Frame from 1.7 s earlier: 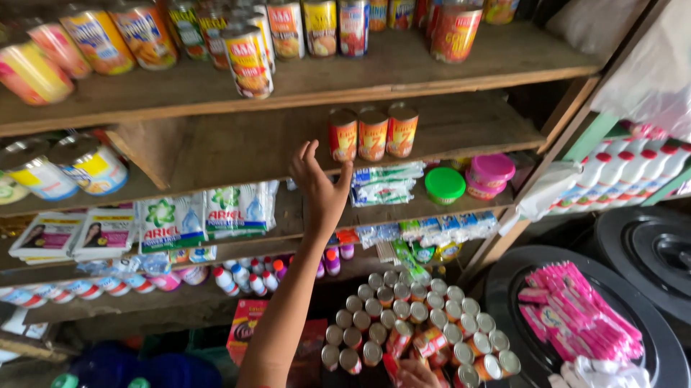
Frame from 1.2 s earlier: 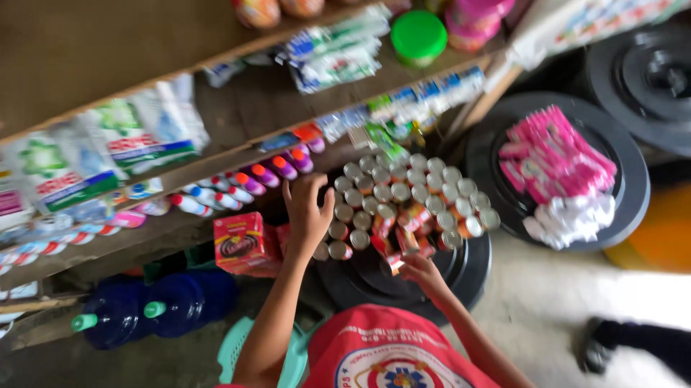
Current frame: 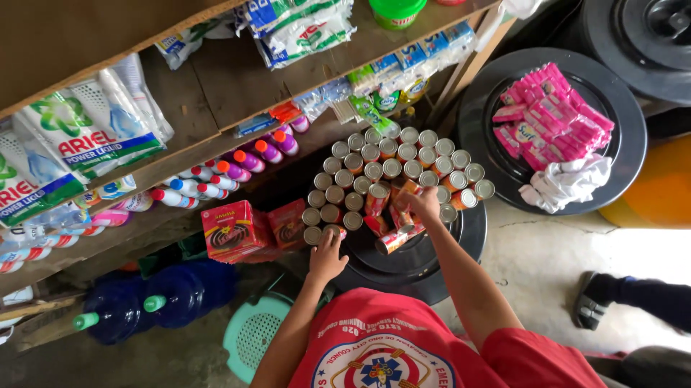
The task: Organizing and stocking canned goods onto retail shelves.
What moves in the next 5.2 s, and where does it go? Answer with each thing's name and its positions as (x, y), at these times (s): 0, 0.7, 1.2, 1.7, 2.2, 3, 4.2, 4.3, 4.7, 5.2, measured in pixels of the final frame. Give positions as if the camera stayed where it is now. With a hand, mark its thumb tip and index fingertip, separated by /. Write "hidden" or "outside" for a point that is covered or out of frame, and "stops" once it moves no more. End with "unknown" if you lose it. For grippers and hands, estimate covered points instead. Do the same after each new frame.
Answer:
red-orange Lucky 7 can: (407, 194) (388, 204) (386, 168) (361, 24) outside outside outside outside hidden hidden
left hand: (347, 257)/(339, 230) (386, 225)/(370, 208) (365, 181)/(366, 165) (349, 77)/(331, 38) outside outside outside outside (301, 125)/(269, 97) (380, 220)/(379, 217)
right hand: (404, 193)/(427, 186) (386, 210)/(386, 192) (379, 188)/(379, 164) (359, 60)/(375, 20) outside outside outside outside (369, 68)/outside (419, 204)/(428, 182)

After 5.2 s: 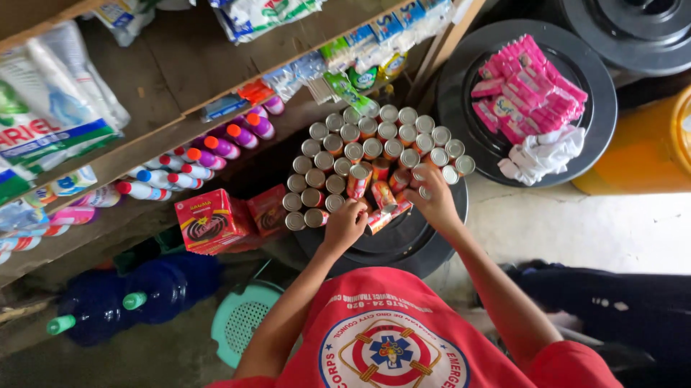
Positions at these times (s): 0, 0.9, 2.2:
red-orange Lucky 7 can: (357, 181) (361, 174) (389, 207)
left hand: (365, 212)/(364, 209) (369, 185)/(348, 164) (388, 206)/(389, 188)
right hand: (405, 194)/(413, 171) (435, 277)/(437, 273) (395, 229)/(403, 211)

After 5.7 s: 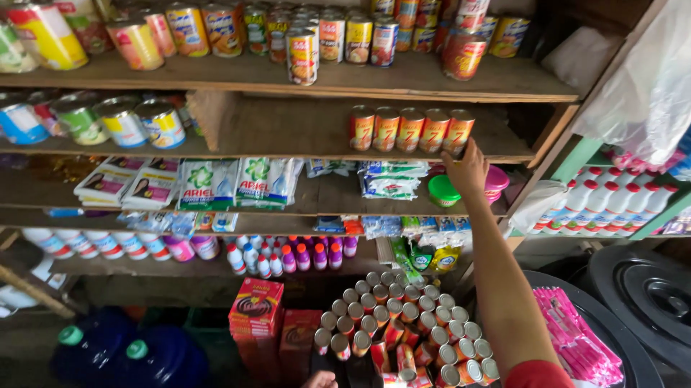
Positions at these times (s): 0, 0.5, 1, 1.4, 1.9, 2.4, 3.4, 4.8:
red-orange Lucky 7 can: (361, 127) (361, 127) (361, 127) (346, 123) (329, 119) (281, 120) (275, 105) hidden
red-orange Lucky 7 can: (458, 133) (461, 136) (445, 128) stops
left hand: (340, 383)/(339, 369) (310, 376)/(309, 369) (266, 348)/(267, 343) (269, 346)/(271, 341) (266, 349)/(267, 347) (269, 225)/(266, 212) (288, 174)/(280, 143) (286, 183)/(281, 152)
right hand: (443, 155)/(473, 137) (450, 159)/(482, 144) (381, 150)/(392, 147) (350, 141)/(366, 133) (332, 134)/(350, 126) (285, 140)/(302, 128) (285, 109)/(294, 101) (318, 135)/(320, 133)

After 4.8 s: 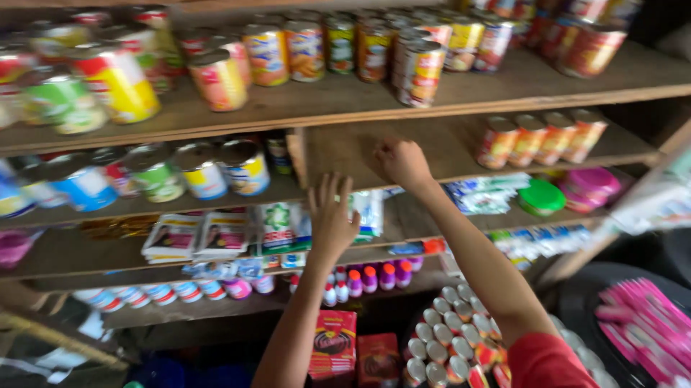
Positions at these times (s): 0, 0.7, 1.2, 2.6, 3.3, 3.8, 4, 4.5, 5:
red-orange Lucky 7 can: (497, 142) (504, 145) (495, 153) (311, 139) (315, 123) (322, 128) stops
red-orange Lucky 7 can: (526, 140) (526, 140) (526, 140) (526, 140) (526, 140) (526, 140) (526, 140) (526, 140) (541, 142)
left hand: (356, 211)/(348, 178) (501, 165)/(470, 132) (480, 170)/(461, 156) (340, 218)/(324, 174) (344, 224)/(330, 179) (350, 229)/(334, 183) (355, 217)/(332, 181) (468, 185)/(462, 166) (538, 161)/(514, 135)
right hand: (380, 151)/(381, 148) (565, 263)/(561, 258) (525, 226)/(527, 221) (312, 143)/(327, 120) (319, 117)/(323, 113) (327, 128)/(331, 116) (347, 149)/(358, 126) (522, 234)/(526, 214) outside

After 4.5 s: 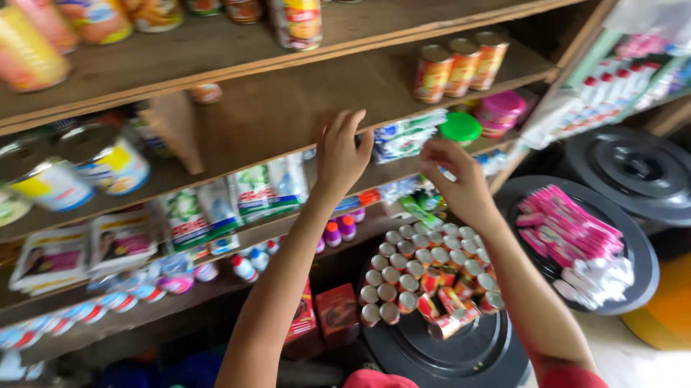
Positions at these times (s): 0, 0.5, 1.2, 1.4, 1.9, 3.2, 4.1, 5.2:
red-orange Lucky 7 can: (432, 73) (429, 75) (460, 114) (394, 109) (250, 116) (216, 103) (211, 104) (211, 104)
red-orange Lucky 7 can: (461, 67) (461, 67) (461, 67) (461, 67) (461, 67) (461, 67) (461, 67) (508, 80)
left hand: (371, 130)/(362, 112) (437, 94)/(412, 71) (438, 141)/(434, 91) (381, 142)/(369, 100) (276, 179)/(242, 146) (265, 190)/(243, 151) (422, 112)/(412, 87) (494, 109)/(492, 56)
right hand: (422, 169)/(424, 149) (568, 221)/(563, 206) (441, 145)/(463, 102) (382, 139)/(393, 104) (253, 135)/(263, 113) (220, 106)/(230, 91) (420, 225)/(426, 205) (494, 125)/(513, 92)

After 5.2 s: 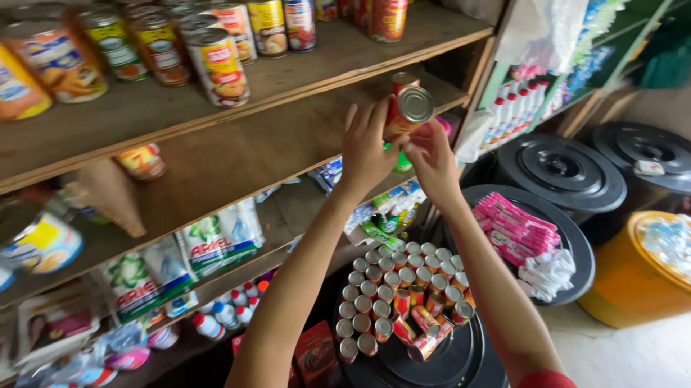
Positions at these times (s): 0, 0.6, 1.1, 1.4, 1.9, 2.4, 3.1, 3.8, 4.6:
red-orange Lucky 7 can: (408, 111) (263, 156) (167, 174) (159, 171) (153, 161) (141, 176) stops
red-orange Lucky 7 can: (405, 82) (405, 82) (405, 82) (405, 82) (405, 82) (405, 82) (419, 98) (409, 101) (176, 166)
left hand: (401, 136)/(388, 95) (275, 172)/(252, 161) (220, 209)/(169, 187) (220, 223)/(178, 198) (222, 227)/(187, 201) (289, 202)/(277, 180) (408, 119)/(400, 96) (401, 127)/(396, 101) (207, 196)/(163, 171)
right hand: (406, 149)/(415, 121) (269, 168)/(271, 147) (185, 186)/(184, 165) (173, 181)/(175, 159) (166, 170)/(173, 149) (258, 163)/(261, 138) (436, 127)/(449, 110) (399, 119)/(414, 98) (198, 184)/(199, 153)

